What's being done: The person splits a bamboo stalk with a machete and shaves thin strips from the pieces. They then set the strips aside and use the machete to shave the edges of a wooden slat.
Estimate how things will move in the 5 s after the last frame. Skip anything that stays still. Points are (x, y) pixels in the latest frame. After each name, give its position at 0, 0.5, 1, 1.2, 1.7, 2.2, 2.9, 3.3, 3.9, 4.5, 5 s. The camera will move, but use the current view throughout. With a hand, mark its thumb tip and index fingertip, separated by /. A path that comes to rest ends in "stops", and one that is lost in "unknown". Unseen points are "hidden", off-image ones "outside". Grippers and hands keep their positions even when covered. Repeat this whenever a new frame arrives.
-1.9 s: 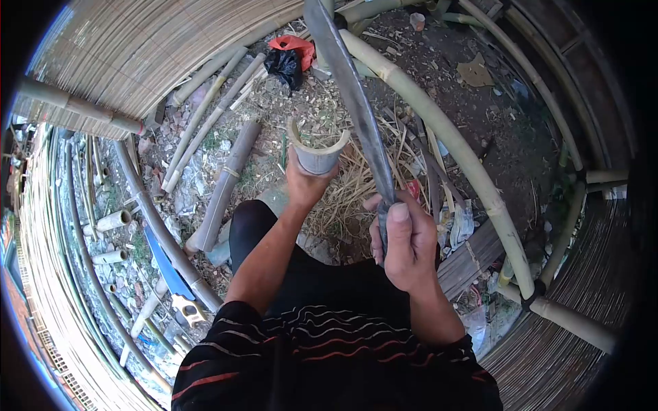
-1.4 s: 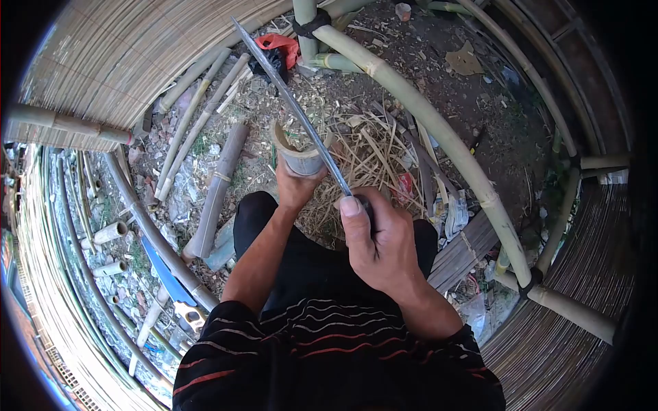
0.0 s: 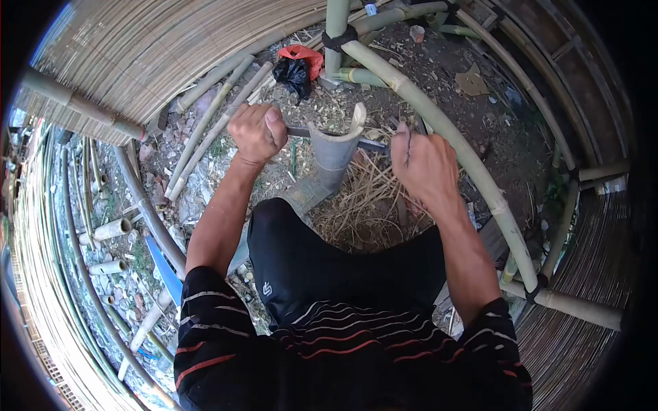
machete with black handle: (344, 140) (356, 135) (326, 171) (325, 170) (297, 163) (316, 197) (376, 200) (372, 163) (335, 186) (327, 201) (323, 191)
gray half-round bamboo stalk: (333, 159) (332, 147) (309, 171) (319, 190) (294, 193) (288, 176) (297, 175) (327, 164) (305, 190) (309, 197) (317, 207)
narrow gray bamboo strip: hidden hidden (319, 126) (309, 123) (286, 118) (293, 131) (317, 133) stops
left hand: (273, 108)/(274, 117) (266, 105)/(265, 118) (326, 151)/(312, 137) (347, 141)/(339, 123) (305, 125)/(292, 125) (291, 108)/(278, 103) (281, 136)/(249, 85) (325, 180)/(319, 159) (316, 205)/(312, 190) (323, 212)/(318, 200) (210, 207)/(166, 171)
right hand: (401, 127)/(414, 156) (389, 125)/(401, 153) (327, 201)/(346, 199) (324, 200)/(339, 194) (316, 188)/(321, 177) (323, 218)/(327, 215) (380, 230)/(389, 230) (376, 222)/(388, 227) (368, 262)/(366, 251) (352, 271)/(361, 254) (352, 254)/(368, 245)

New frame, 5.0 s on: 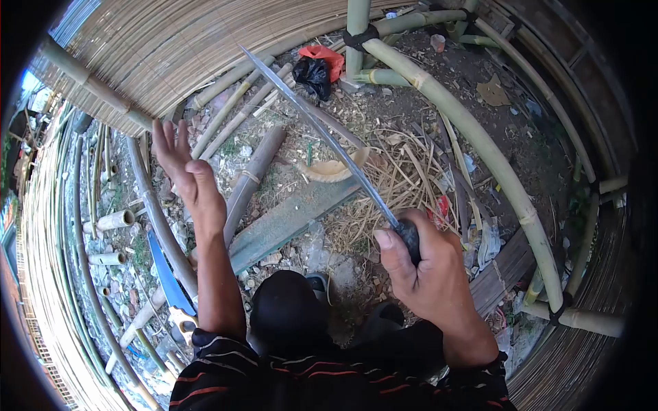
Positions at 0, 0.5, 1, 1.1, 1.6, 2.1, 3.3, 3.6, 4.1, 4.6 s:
machete with black handle: (339, 152) (353, 132) (331, 158) (322, 155) (325, 150) (354, 194) (345, 149) (346, 153) (348, 154) (330, 159)
gray half-round bamboo stalk: (331, 173) (325, 151) (303, 144) (298, 143) (312, 141) (262, 125) (330, 176) (331, 174) (333, 175) (325, 173)
pale bamboo slat: hidden hidden (297, 105) (296, 113) (299, 96) (347, 110) (325, 125) stops
left hand: (193, 161)/(157, 126) (268, 68)/(265, 85) (231, 98)/(248, 86) (285, 114)/(272, 64) (307, 74)/(275, 82) (232, 59)/(210, 72) (328, 193)/(322, 186) (331, 191)/(326, 183) (333, 191)/(327, 185) (325, 195)/(315, 177)
right hand: (376, 238)/(396, 232) (389, 183)/(412, 180) (347, 191)/(363, 188) (337, 196)/(353, 196) (349, 172)/(356, 168) (378, 221)/(381, 216) (383, 240)/(375, 253) (382, 243)/(377, 255) (386, 246)/(381, 252) (366, 267)/(387, 259)

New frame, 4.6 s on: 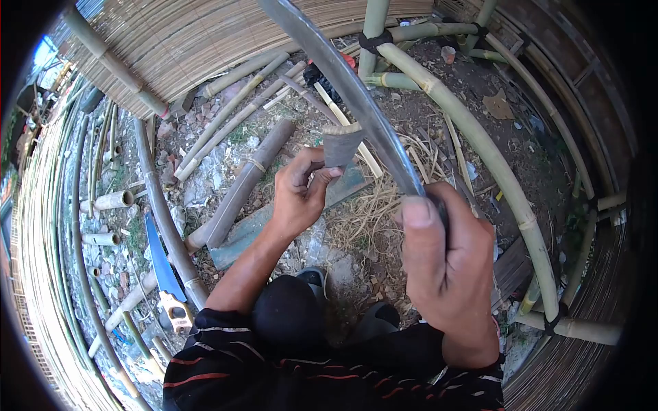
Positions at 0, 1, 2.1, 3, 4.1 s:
machete with black handle: (362, 108) (333, 116) (336, 149) (348, 218) (355, 225)
gray half-round bamboo stalk: (339, 150) (327, 118) (353, 139) (231, 178) (460, 169)
left hand: (338, 172)/(330, 152) (275, 60)/(273, 77) (374, 69)/(371, 57) (129, 118)/(144, 101) (257, 123)/(258, 121)
right hand: (393, 209)/(407, 215) (374, 147)/(388, 145) (365, 180)/(371, 169) (356, 234)/(378, 208) (465, 209)/(481, 205)

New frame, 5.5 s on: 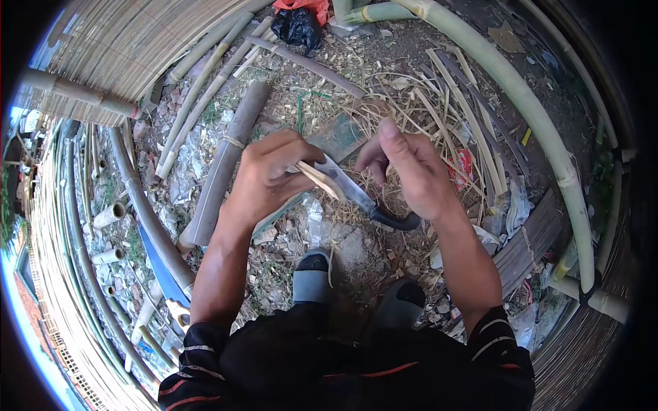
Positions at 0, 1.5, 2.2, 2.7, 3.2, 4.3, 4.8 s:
machete with black handle: (358, 195) (362, 200) (277, 187) (287, 177) (313, 175) (251, 222) (274, 201)
pale bamboo slat: (323, 181) (227, 138) (278, 170) (318, 181) (294, 174) (278, 170) (294, 170)
left hand: (324, 183)/(317, 162) (111, 106)/(94, 80) (147, 204)/(119, 187) (161, 271)/(164, 277) (126, 256)/(107, 259) (96, 213)/(88, 195) (123, 211)/(151, 248)
right hand: (366, 141)/(372, 170) (388, 244)/(398, 238) (362, 266)/(383, 260) (342, 233)/(347, 223) (353, 208)/(359, 210) (331, 230)/(334, 214) (341, 227)/(344, 213)

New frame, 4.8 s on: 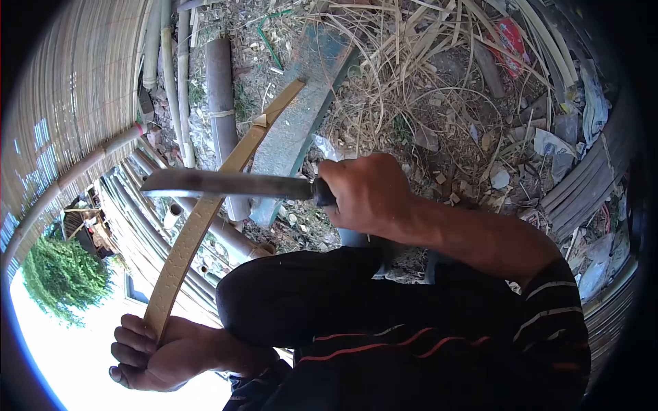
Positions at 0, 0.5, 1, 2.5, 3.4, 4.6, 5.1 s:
machete with black handle: (257, 186) (242, 189) (269, 176) (342, 108) (303, 117) (238, 159) (311, 101)
pale bamboo slat: (214, 197) (213, 201) (216, 192) (204, 188) (221, 198) (187, 203) (198, 187)
left hand: (113, 360)/(135, 362) (120, 364)/(142, 368) (117, 355)/(140, 359) (109, 319)/(111, 317) (138, 375)/(160, 385) (108, 345)/(118, 332) (102, 336)/(119, 329)
right hand: (333, 199)/(333, 179) (314, 194)/(320, 180) (335, 181)/(339, 166) (383, 147)/(389, 138) (364, 148)/(372, 145) (296, 196)/(307, 187) (349, 139)/(360, 141)

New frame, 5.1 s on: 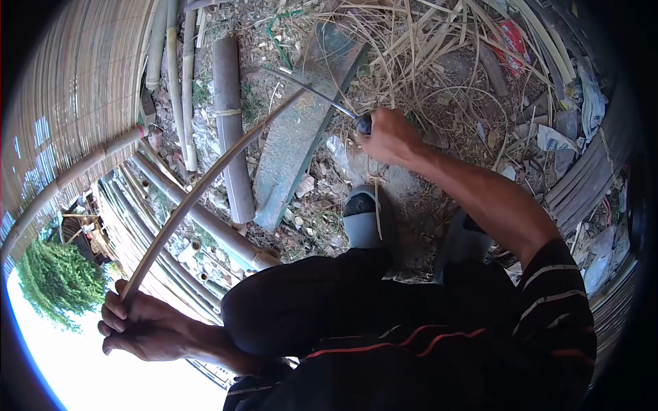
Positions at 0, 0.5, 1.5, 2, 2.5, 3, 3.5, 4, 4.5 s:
machete with black handle: (324, 98) (365, 96) (364, 105) (225, 208) (241, 252) (287, 155) (334, 115) (256, 212) (315, 128)
pale bamboo slat: (209, 179) (245, 170) (163, 237) (189, 259) (220, 276) (226, 255) (224, 233) (219, 250) (220, 238)
left hand: (97, 338)/(117, 331) (176, 282)/(185, 266) (89, 323)/(107, 298) (124, 388)/(145, 370) (160, 397)/(189, 392) (156, 402)/(189, 391) (146, 397)/(172, 378) (153, 393)/(179, 375) (157, 388)/(170, 369)
right hand: (362, 136)/(372, 138) (395, 132)/(412, 135) (387, 146)/(409, 150) (289, 239)/(325, 234) (302, 282)/(343, 264) (323, 203)/(362, 199) (356, 131)/(390, 146) (306, 248)/(346, 231) (350, 157)/(382, 162)

